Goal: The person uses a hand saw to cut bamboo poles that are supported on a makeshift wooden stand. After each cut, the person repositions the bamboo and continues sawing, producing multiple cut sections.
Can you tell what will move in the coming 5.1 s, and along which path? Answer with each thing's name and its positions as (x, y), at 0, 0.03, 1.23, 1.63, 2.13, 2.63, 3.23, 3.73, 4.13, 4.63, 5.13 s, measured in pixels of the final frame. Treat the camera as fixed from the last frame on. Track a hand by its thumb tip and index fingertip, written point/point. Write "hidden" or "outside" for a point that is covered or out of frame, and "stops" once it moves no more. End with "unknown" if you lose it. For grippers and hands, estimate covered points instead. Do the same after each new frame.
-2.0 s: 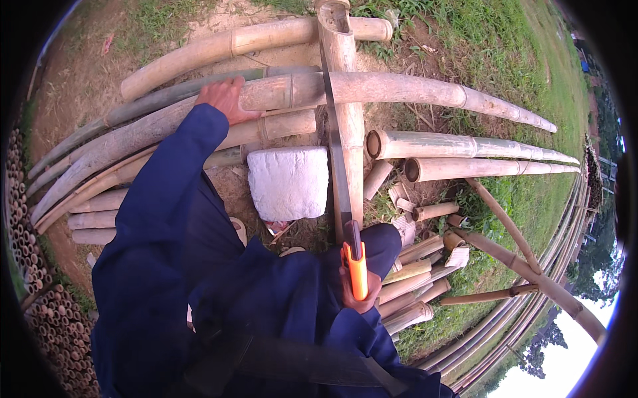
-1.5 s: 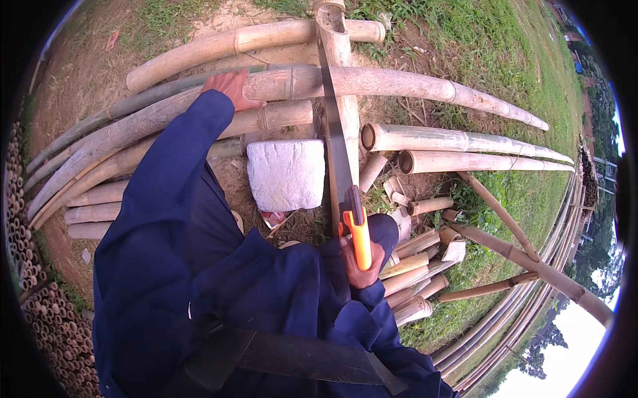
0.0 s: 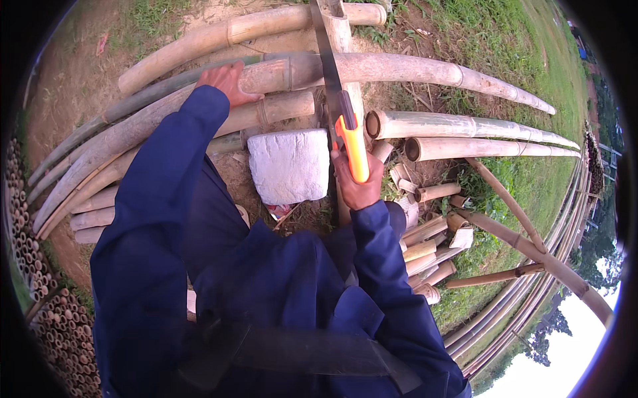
hand saw with orange handle: (338, 95) (336, 95) (349, 158) (350, 173) (344, 146) (342, 107) (338, 89) (336, 81) (341, 81) (343, 85) (343, 90)
long thick bamboo pole: (197, 97) (195, 97) (193, 98) (195, 98) (195, 97) (198, 96) (152, 115) stops
thin bamboo measuring stick: hidden hidden hidden hidden hidden hidden hidden hidden (154, 137) (150, 163) (152, 186)
left hand: (260, 100)/(236, 72) (259, 101)/(235, 73) (256, 96)/(234, 65) (256, 97)/(233, 67) (258, 95)/(235, 64) (260, 95)/(237, 65) (147, 142)/(140, 139) (157, 138)/(142, 132) (156, 142)/(144, 135) (157, 167)/(142, 154) (177, 183)/(160, 173)
right hand: (339, 174)/(340, 167) (336, 174)/(338, 167) (347, 211)/(349, 202) (347, 218)/(349, 210) (341, 203)/(343, 196) (343, 174)/(345, 171) (347, 141)/(348, 147) (355, 128)/(356, 138) (365, 122)/(367, 133) (367, 130)/(372, 142) (364, 131)/(369, 142)

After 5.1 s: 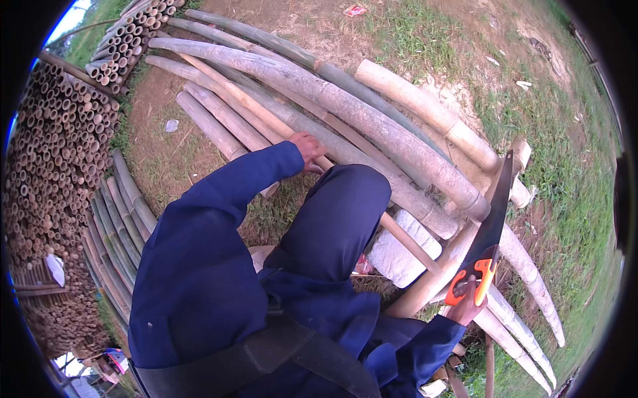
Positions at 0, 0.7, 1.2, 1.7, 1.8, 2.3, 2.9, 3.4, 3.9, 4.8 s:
hand saw with orange handle: (485, 244) (487, 241) (488, 240) (485, 244) (483, 240) (480, 239) (472, 245) (463, 258) (474, 246) (477, 241)
long thick bamboo pole: (334, 99) (334, 99) (334, 99) (334, 99) (334, 99) (334, 99) (362, 125) (364, 124) (367, 126) (370, 128)
thin bamboo measuring stick: (314, 155) (317, 150) (315, 148) (298, 180) (294, 185) (358, 229) stops
left hand: (321, 173)/(318, 151) (315, 163)/(313, 142) (330, 165)/(329, 159) (317, 184)/(320, 178) (310, 182)/(314, 176) (425, 166)/(434, 142) (424, 188)/(438, 166) stops
right hand: (474, 276)/(470, 285) (472, 279)/(468, 288) (476, 279)/(470, 289) (463, 280)/(459, 285) (458, 279)/(455, 283) (448, 273)/(445, 274) (438, 275)/(436, 274) (432, 291)/(431, 293) (437, 279)/(435, 281) (443, 274)/(441, 276)

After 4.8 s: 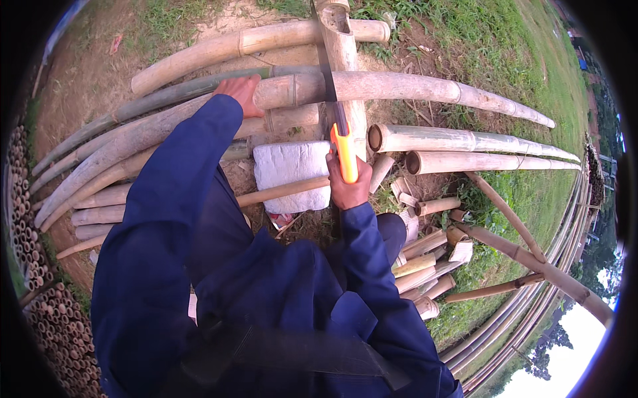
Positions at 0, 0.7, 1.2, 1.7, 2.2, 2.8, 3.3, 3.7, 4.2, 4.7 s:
hand saw with orange handle: (336, 111) (345, 201) (344, 192) (342, 165) (338, 154) (335, 117) (332, 119) (335, 116) (334, 120) (334, 133)
right hand: (330, 171)/(333, 173) (345, 243)/(347, 234) (343, 238)/(346, 229) (342, 213)/(344, 204) (337, 202)/(341, 198) (327, 175)/(331, 179) (327, 179)/(330, 183) (327, 173)/(332, 178) (327, 178)/(331, 183) (328, 192)/(332, 193)

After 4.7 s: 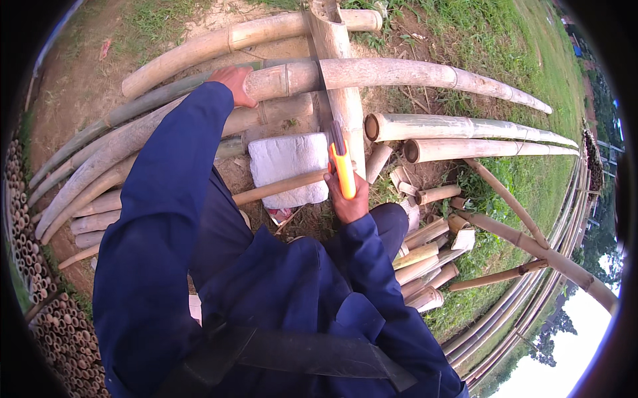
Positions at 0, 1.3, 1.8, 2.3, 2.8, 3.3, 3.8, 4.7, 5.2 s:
hand saw with orange handle: (334, 124) (336, 112) (335, 104) (335, 104) (335, 103) (336, 113) (336, 136) (341, 181) (342, 180)
right hand: (330, 185)/(333, 186) (327, 169)/(332, 173) (328, 158)/(332, 162) (326, 161)/(330, 163) (328, 158)/(332, 161) (329, 166)/(333, 167) (332, 184)/(337, 186) (337, 222)/(340, 213) (338, 221)/(341, 212)

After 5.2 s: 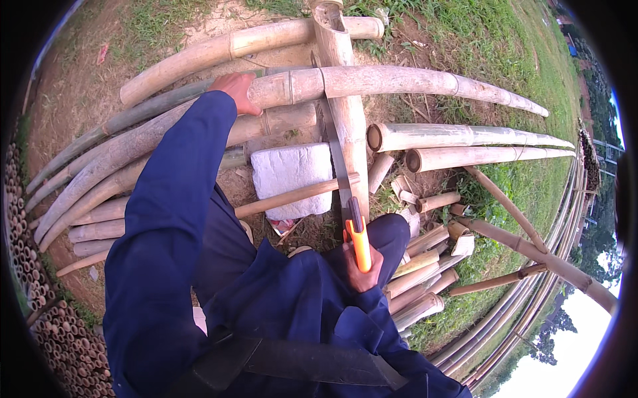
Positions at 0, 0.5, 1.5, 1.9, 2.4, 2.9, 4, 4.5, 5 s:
hand saw with orange handle: (347, 191) (347, 186) (351, 160) (388, 207) (373, 132) (349, 135) (376, 250) (450, 267) (426, 279)
long thick bamboo pole: (186, 112) (186, 114) (178, 130) (176, 117) (177, 141) (170, 144) (169, 136) (174, 119) (166, 120)
left hand: (257, 110)/(251, 79) (257, 112)/(252, 78) (259, 125)/(257, 89) (257, 109)/(254, 70) (253, 132)/(248, 99) (249, 134)/(245, 101) (241, 126)/(236, 94) (248, 108)/(239, 71) (201, 114)/(192, 84)
right hand: (343, 232)/(346, 223) (343, 232)/(346, 222) (346, 215)/(347, 215) (375, 254)/(373, 252) (366, 190)/(366, 190) (343, 202)/(345, 198) (363, 292)/(368, 279) (410, 291)/(408, 294) (396, 290)/(402, 289)

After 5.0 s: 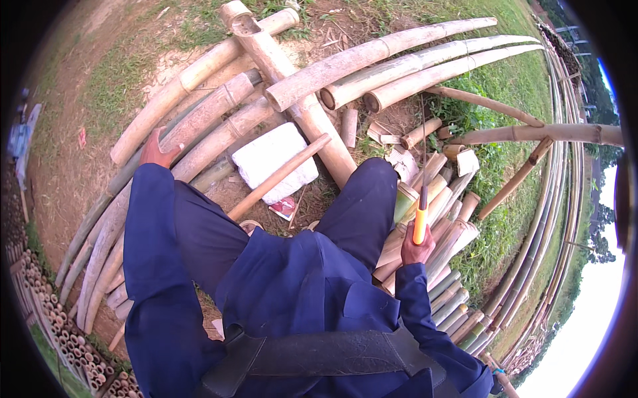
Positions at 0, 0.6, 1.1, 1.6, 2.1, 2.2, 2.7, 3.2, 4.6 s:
hand saw with orange handle: (423, 189) (396, 162) (403, 178) (399, 178) (397, 178) (386, 170) stops
pale bamboo pole section: (385, 46) (385, 46) (388, 49) (381, 47) (378, 46) (380, 50) (257, 81) (232, 108) (256, 107)
left hand: (177, 148)/(161, 129) (178, 210)/(155, 201) (279, 111)/(266, 84) (283, 112)/(258, 84) (283, 116)/(265, 95) (274, 121)/(256, 99) (146, 208)/(132, 182) (137, 240)/(118, 209) (255, 122)/(238, 101)
right hand: (411, 222)/(417, 220) (383, 211)/(388, 200) (395, 224)/(392, 213) (399, 241)/(403, 221) (408, 240)/(422, 218) (415, 235)/(430, 214) (402, 195)/(413, 170) (355, 187)/(365, 162) (332, 155)/(349, 140)

